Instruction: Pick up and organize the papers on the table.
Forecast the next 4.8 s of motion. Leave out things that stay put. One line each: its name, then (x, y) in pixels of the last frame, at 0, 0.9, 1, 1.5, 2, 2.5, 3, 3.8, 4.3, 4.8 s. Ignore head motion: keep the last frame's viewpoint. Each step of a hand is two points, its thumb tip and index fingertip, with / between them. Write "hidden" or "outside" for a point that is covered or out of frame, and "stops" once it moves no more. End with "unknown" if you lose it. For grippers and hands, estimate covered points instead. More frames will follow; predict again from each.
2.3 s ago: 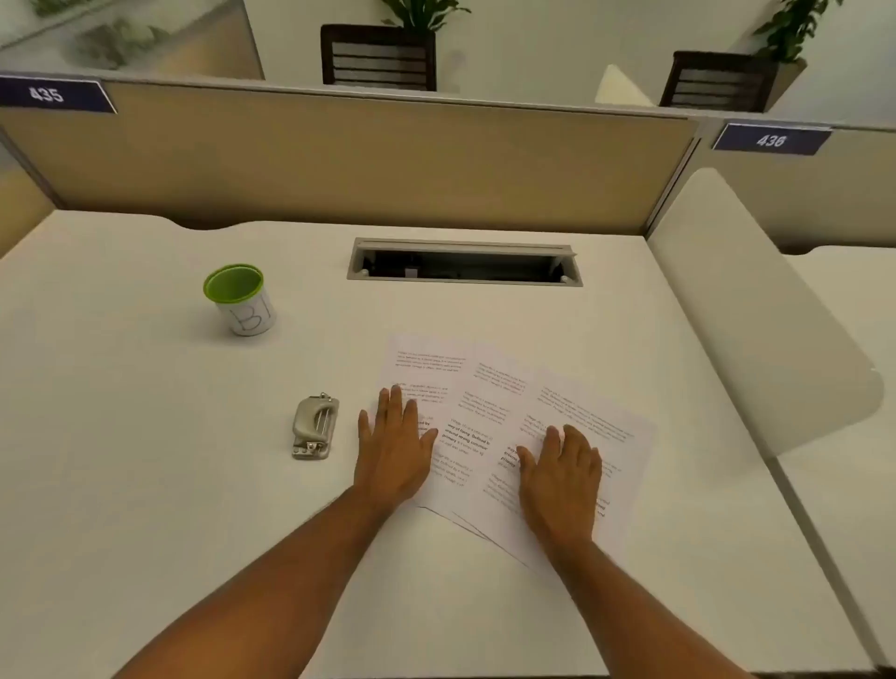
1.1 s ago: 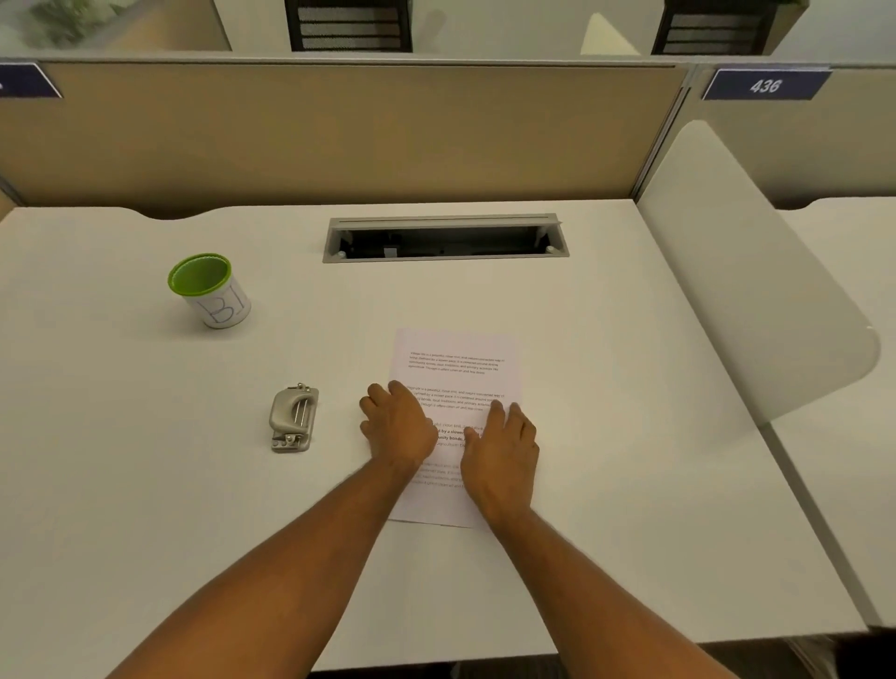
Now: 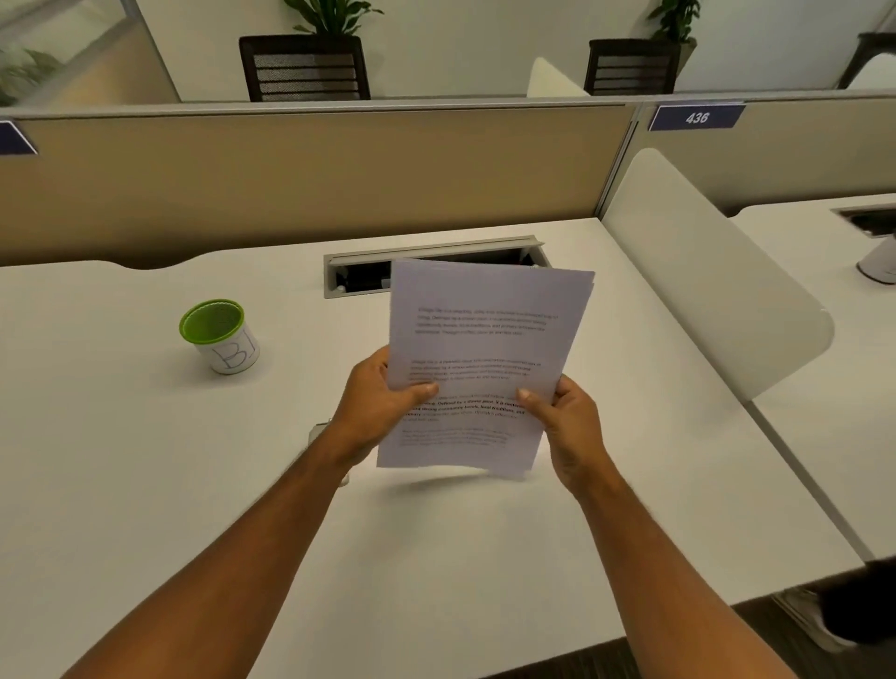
stack of printed paper sheets: (476, 371) (455, 327) (452, 324) (483, 385) (477, 397) (497, 399) (513, 337) (485, 383) (486, 385) (486, 367)
left hand: (438, 383)/(429, 351) (438, 392)/(429, 366) (443, 392)/(434, 367) (388, 385)/(379, 364) (396, 403)/(389, 385) (412, 397)/(416, 383) (426, 398)/(419, 378) (429, 393)/(433, 370) (430, 396)/(439, 374) (453, 371)/(457, 352)
right hand: (516, 392)/(521, 373) (495, 438)/(503, 405) (501, 418)/(508, 391) (574, 394)/(562, 383) (565, 427)/(556, 409) (561, 446)/(566, 431) (545, 388)/(560, 354) (546, 396)/(529, 385) (541, 413)/(529, 393) (529, 421)/(538, 391)

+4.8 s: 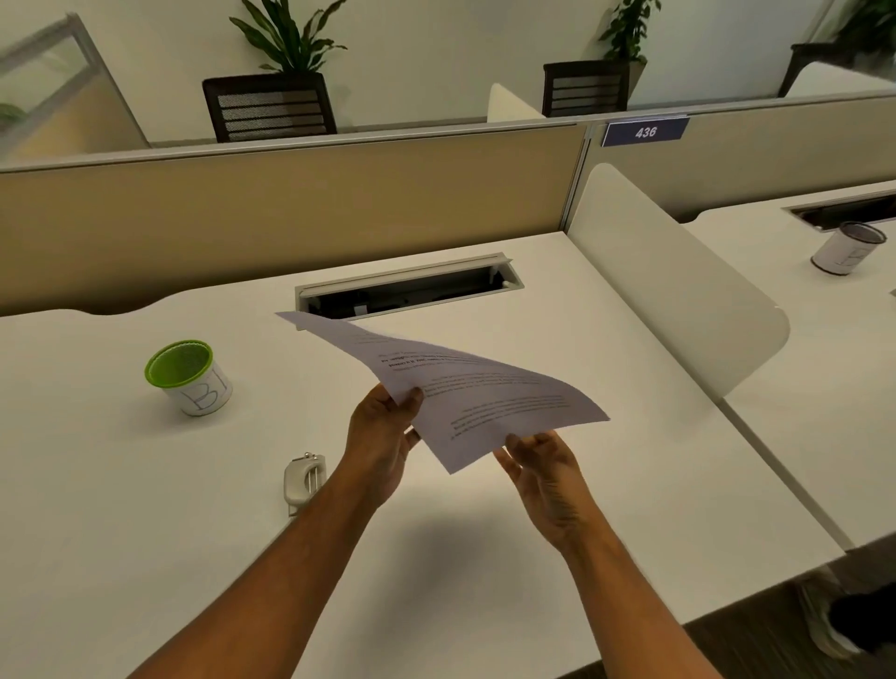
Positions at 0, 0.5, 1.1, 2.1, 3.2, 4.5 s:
stack of printed paper sheets: (455, 389) (491, 395) (465, 419) (455, 402) (426, 473) (416, 471)
silver hole punch (stapler): (305, 482) (305, 482) (305, 482) (305, 482) (272, 500) (324, 483)
left hand: (423, 396)/(425, 376) (352, 395)/(343, 383) (370, 426)/(371, 401) (384, 433)/(381, 416) (294, 477)/(298, 494) (331, 468)/(329, 460)
right hand: (500, 440)/(508, 409) (565, 398)/(556, 383) (557, 424)/(545, 409) (548, 447)/(547, 435) (485, 481)/(470, 460) (473, 472)/(458, 450)

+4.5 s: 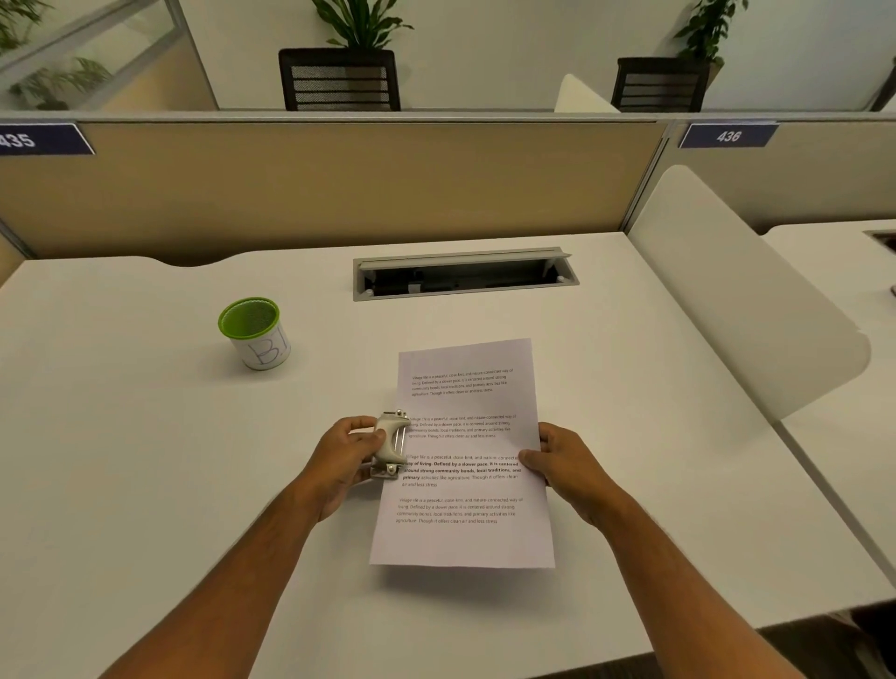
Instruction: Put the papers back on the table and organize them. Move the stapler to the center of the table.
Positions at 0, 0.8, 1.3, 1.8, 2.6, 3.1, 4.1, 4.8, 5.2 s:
stack of printed paper sheets: (465, 448) (474, 444) (508, 438) (537, 434) (533, 415) (568, 362) (562, 352) stops
silver hole punch (stapler): (391, 444) (401, 437) (369, 435) (349, 448) (347, 452) (347, 452) (347, 452) (359, 429) (347, 453)
left hand: (383, 434)/(380, 426) (395, 430)/(394, 422) (357, 426)/(358, 421) (334, 440)/(336, 435) (464, 404)/(469, 408) (513, 351)/(517, 354) (517, 339)/(499, 324) (369, 426)/(362, 405) (331, 446)/(332, 422)
right hand: (521, 456)/(508, 434) (531, 451)/(519, 429) (561, 446)/(551, 430) (593, 446)/(580, 432) (585, 418)/(573, 404) (613, 347)/(612, 337) (616, 341)/(622, 332) (513, 421)/(508, 410) (481, 451)/(477, 440)

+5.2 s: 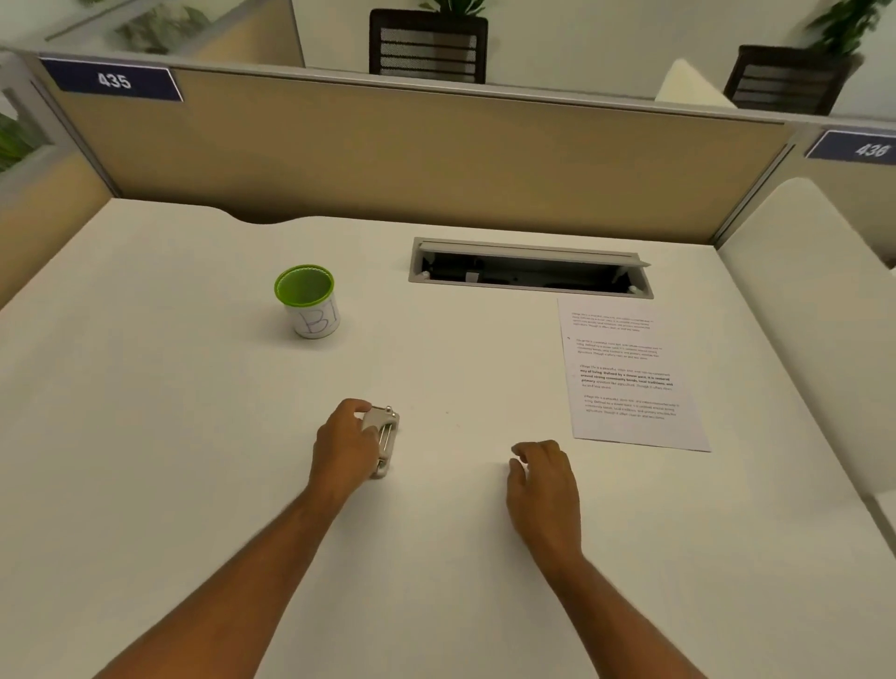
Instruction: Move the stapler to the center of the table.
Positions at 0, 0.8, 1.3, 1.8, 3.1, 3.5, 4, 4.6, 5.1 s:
silver hole punch (stapler): (379, 440) (341, 440) (355, 437) (370, 434) stops
left hand: (364, 431)/(369, 406) (328, 431)/(329, 410) (343, 426)/(343, 404) (359, 425)/(359, 404) (439, 435)/(456, 412) (448, 436)/(454, 416) stops
right hand: (518, 466)/(516, 453) (396, 490)/(404, 447) (378, 446)/(391, 403) (438, 429)/(461, 394) (481, 443)/(471, 418) (484, 435)/(480, 427) (471, 426)/(464, 422) (481, 428)/(471, 426) (513, 411)/(507, 418)

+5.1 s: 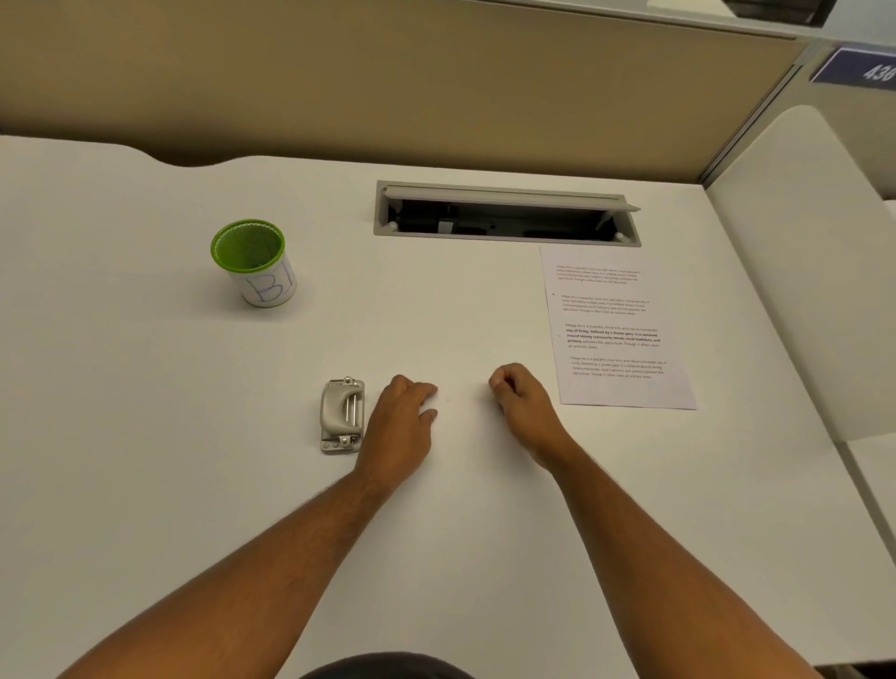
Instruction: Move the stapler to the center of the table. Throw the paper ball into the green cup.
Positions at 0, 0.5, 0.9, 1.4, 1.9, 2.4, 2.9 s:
left hand: (430, 411)/(433, 393) (445, 395)/(440, 401) (445, 393)/(440, 396) (371, 372)/(387, 367) (264, 274)/(259, 267) (234, 245)/(229, 238) (239, 260)/(235, 246)
right hand: (499, 380)/(492, 388) (495, 384)/(489, 391) (496, 385)/(488, 390) (482, 372)/(474, 378) (334, 277)/(325, 289) (260, 227)/(257, 245) (263, 236)/(259, 235)

